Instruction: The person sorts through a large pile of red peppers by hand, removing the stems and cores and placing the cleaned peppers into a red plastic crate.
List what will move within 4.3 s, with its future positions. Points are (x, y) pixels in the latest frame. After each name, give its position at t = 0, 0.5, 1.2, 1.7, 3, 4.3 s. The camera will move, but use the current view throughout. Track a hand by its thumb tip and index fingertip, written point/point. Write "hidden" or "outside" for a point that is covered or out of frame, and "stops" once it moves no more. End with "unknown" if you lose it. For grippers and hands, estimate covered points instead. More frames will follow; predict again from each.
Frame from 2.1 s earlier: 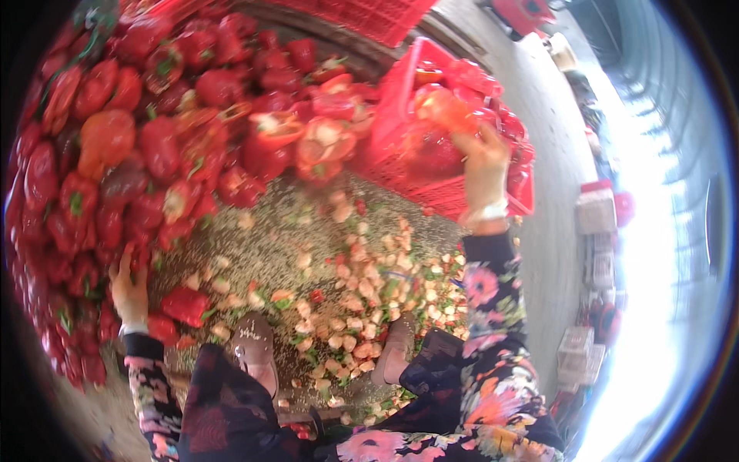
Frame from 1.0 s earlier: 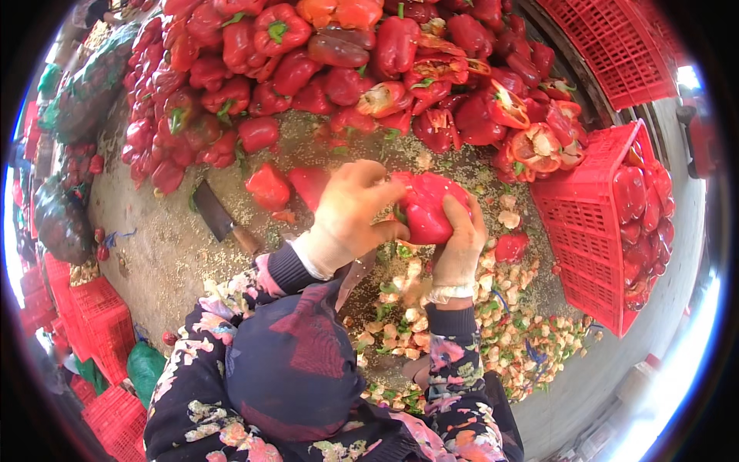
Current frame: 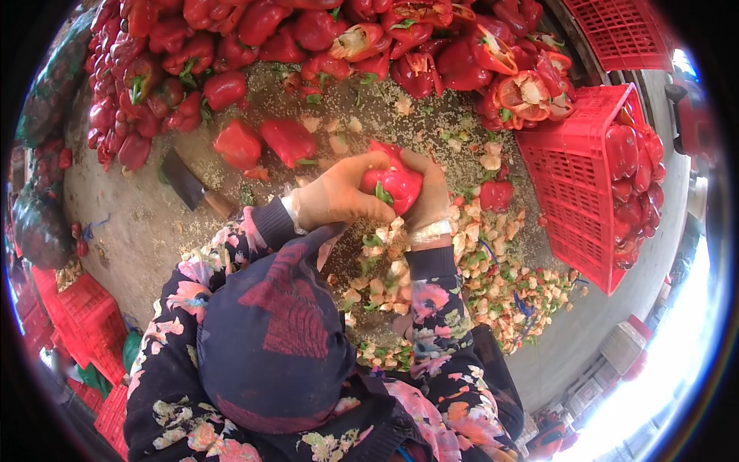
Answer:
large red bell pepper: (393, 181) (389, 164) (453, 142) (375, 203) (508, 304) (480, 313)
left hand: (391, 218)/(400, 182) (380, 190)/(385, 172) (352, 181)/(353, 151) (357, 174)/(365, 146) (357, 71)/(359, 53) (493, 270)/(510, 240)
right hand: (411, 153)/(398, 149) (417, 142)/(413, 136) (450, 135)/(451, 117) (377, 200)/(364, 156) (514, 299)/(517, 278) (511, 305)/(511, 271)

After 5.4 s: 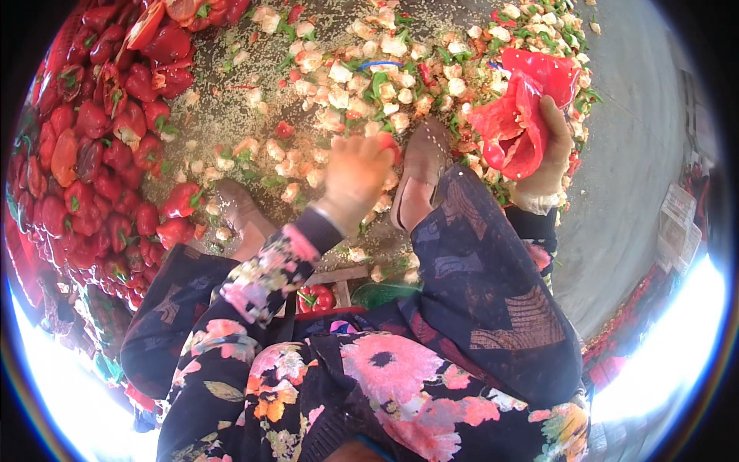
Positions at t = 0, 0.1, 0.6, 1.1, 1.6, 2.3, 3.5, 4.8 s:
large red bell pepper: (520, 115) (519, 113) (512, 122) (504, 127) outside hidden hidden hidden
small red pepper piece: (388, 147) (394, 128) (397, 93) (401, 42) outside hidden hidden hidden
left hand: (375, 165)/(380, 158) (391, 152)/(393, 143) (390, 167)/(390, 158) (386, 157)/(383, 151) outside outside unknown
right hand: (549, 100)/(529, 84) (553, 102)/(535, 86) (543, 118)/(530, 102) (525, 124)/(521, 104) outside unknown

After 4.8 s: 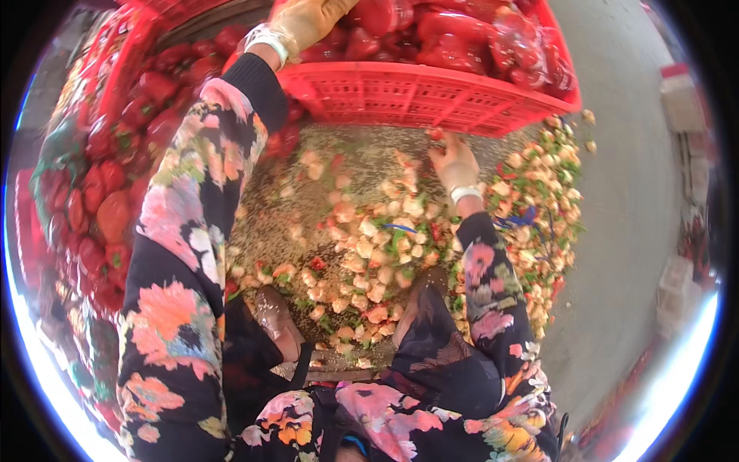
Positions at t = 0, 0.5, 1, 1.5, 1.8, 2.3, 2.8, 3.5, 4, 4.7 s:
split red pepper with core: (253, 122) (253, 122) (269, 111) (353, 179) (370, 217) (411, 256) (431, 202) hidden hidden hidden
large red pepper half: (215, 144) (215, 144) (215, 144) (215, 144) (215, 144) (215, 144) (215, 144) (215, 144) (358, 236) (372, 223)
small red pepper half: hidden hidden hidden hidden hidden hidden hidden (300, 178) (246, 202) (246, 202)
left hand: outside (241, 158)/(237, 152) (264, 109)/(260, 95) (327, 177)/(336, 187) (371, 238)/(372, 199) (381, 286)/(401, 238) (318, 220)/(300, 174) (323, 199)/(305, 169) (344, 262)/(366, 212) (358, 267)/(362, 244)
right hand: (437, 150)/(444, 135) (418, 96)/(420, 87) (367, 186)/(367, 160) (362, 204)/(369, 189) (386, 200)/(384, 215) (405, 217)/(400, 212) (445, 143)/(438, 131) (359, 188)/(360, 164) (367, 216)/(348, 213) (383, 200)/(375, 187)

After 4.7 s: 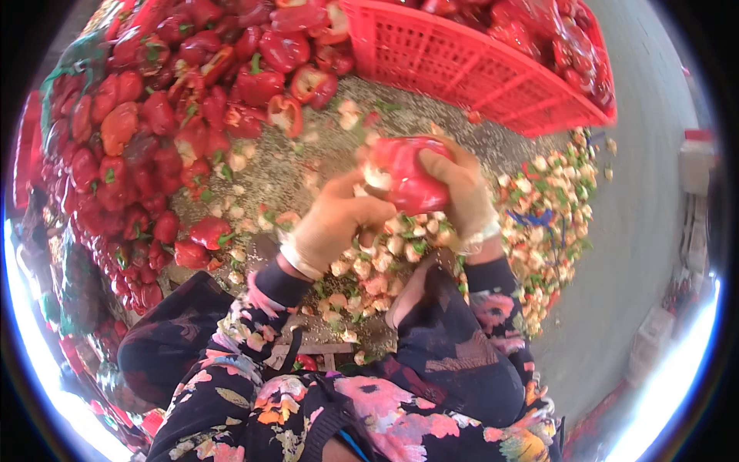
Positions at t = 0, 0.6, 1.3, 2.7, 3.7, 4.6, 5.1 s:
large red pepper half: (410, 174) (499, 93) (513, 17) (513, 17) (513, 17) hidden hidden
small red pepper half: (285, 113) (281, 121) (391, 174) (432, 185) hidden hidden hidden
cut red pepper: outside outside outside (283, 6) (425, 162) (614, 59) hidden
left hand: (387, 217)/(393, 195) (283, 138)/(280, 129) (383, 184)/(391, 181) (309, 37)/(300, 14) (401, 152)/(413, 131) (533, 56)/outside (549, 39)/outside
right hand: (431, 150)/(420, 139) (492, 91)/(527, 67) (433, 125)/(419, 115) (428, 165)/(435, 154) (427, 189)/(420, 168) (634, 58)/(624, 55) (566, 23)/(573, 17)

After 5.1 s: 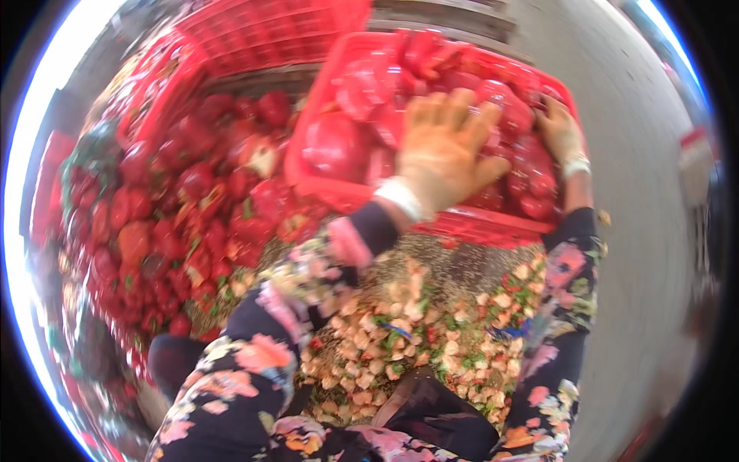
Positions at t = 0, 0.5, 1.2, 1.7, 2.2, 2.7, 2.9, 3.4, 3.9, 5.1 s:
red pepper half with white pith: (259, 156) (251, 158) (363, 289) (400, 300) (416, 303) hidden hidden hidden hidden hidden
glossy red pepper half: hidden (287, 177) (287, 177) (287, 177) (287, 177) (299, 168) (286, 187) (329, 282) (385, 316) (347, 304)
left hand: (490, 162)/(484, 107) (243, 174)/(250, 150) (368, 312)/(374, 303) (361, 333)/(366, 321) (335, 245)/(335, 223) (320, 190)/(313, 179) (305, 197)/(301, 196) (324, 292)/(322, 285) (210, 154)/(210, 135) (280, 244)/(294, 238)
right hand: (522, 109)/(530, 96) (542, 270)/(545, 257) (365, 276)/(351, 257) (419, 283)/(383, 275) (421, 317)/(422, 278) (499, 119)/(512, 107) (510, 122)/(521, 103) (381, 245)/(351, 240) (402, 275)/(394, 278) (350, 280)/(351, 273)

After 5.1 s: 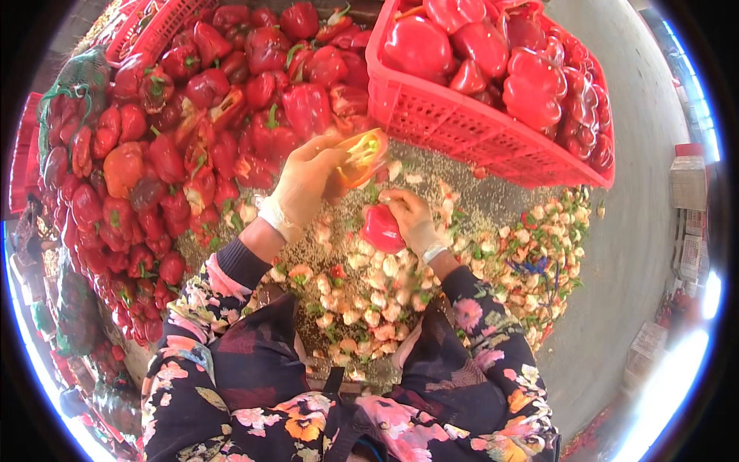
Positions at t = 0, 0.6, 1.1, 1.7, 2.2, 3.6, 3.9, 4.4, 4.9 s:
glossy red pepper half: (382, 228) (386, 254) (386, 254) (386, 254) (386, 254) (386, 254) (386, 254) (377, 238) (454, 258)
orange-green pepper piece: (357, 161) (375, 233) (391, 245) (384, 239) (383, 255) (97, 16) hidden hidden hidden
left hand: (339, 148)/(351, 144) (361, 214)/(358, 203) (374, 270)/(377, 258) (337, 241)/(344, 241) (369, 261)/(375, 258) (335, 296)/(328, 286) (323, 298)/(321, 283) (324, 308)/(322, 292) (377, 255)/(389, 228)
right hand: (390, 201)/(390, 193) (386, 250)/(385, 204) (386, 268)/(383, 227) (389, 249)/(396, 226) (379, 251)/(386, 232) (113, 6)/(120, 10) (302, 233)/(307, 199) (376, 256)/(388, 215) (453, 268)/(453, 196)

